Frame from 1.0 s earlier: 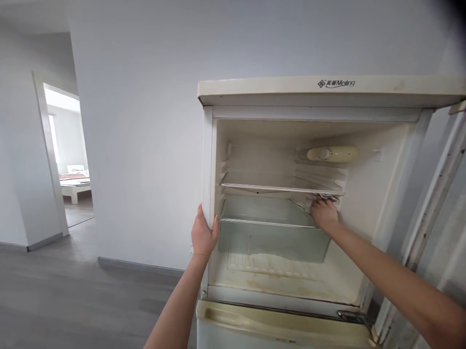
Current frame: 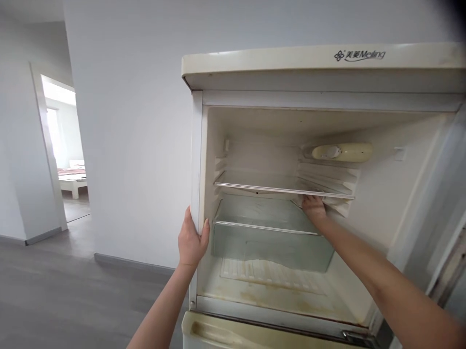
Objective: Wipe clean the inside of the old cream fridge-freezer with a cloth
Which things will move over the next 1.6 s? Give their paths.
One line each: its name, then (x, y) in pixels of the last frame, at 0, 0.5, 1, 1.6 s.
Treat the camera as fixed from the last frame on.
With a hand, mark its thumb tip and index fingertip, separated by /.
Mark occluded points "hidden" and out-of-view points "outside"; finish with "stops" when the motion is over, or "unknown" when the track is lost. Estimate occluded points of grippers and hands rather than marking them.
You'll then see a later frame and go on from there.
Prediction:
white cleaning cloth: (307, 200) (331, 205) (315, 232) (318, 230)
right hand: (307, 204)/(303, 206) (319, 215)/(316, 214) (325, 228)/(321, 224) (321, 239)/(315, 230)

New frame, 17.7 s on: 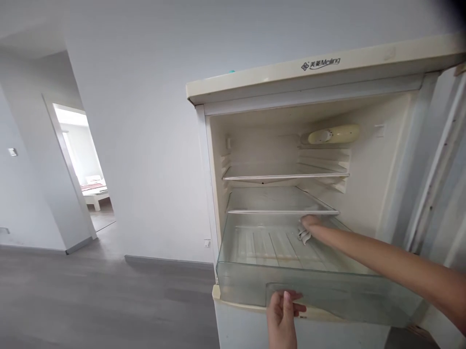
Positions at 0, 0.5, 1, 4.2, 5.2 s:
white cleaning cloth: hidden hidden (241, 220) (291, 245) (306, 237)
clear greenish plastic crisper drawer: (299, 267) (295, 266) (295, 265) (299, 266) (289, 264)

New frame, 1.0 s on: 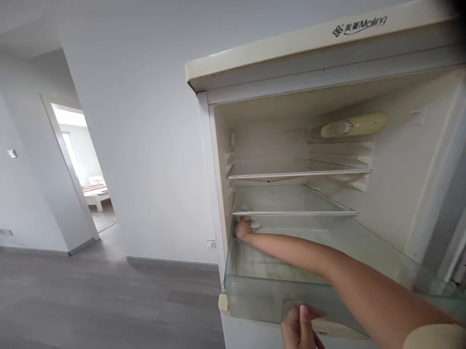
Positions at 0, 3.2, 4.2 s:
white cleaning cloth: (248, 222) (307, 252) (321, 241)
left hand: (299, 303)/(321, 316) (306, 302)/(325, 316) (309, 304)/(327, 317)
right hand: (236, 224)/(240, 219) (300, 235)/(300, 238) (331, 240)/(327, 244)

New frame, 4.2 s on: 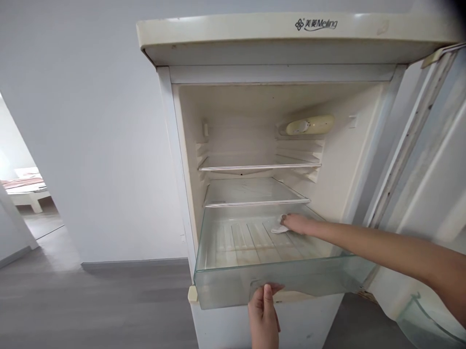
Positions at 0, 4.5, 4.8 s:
white cleaning cloth: (281, 226) (223, 236) (237, 243)
right hand: (289, 224)/(286, 228) (221, 260)/(213, 247) (236, 258)/(227, 237)

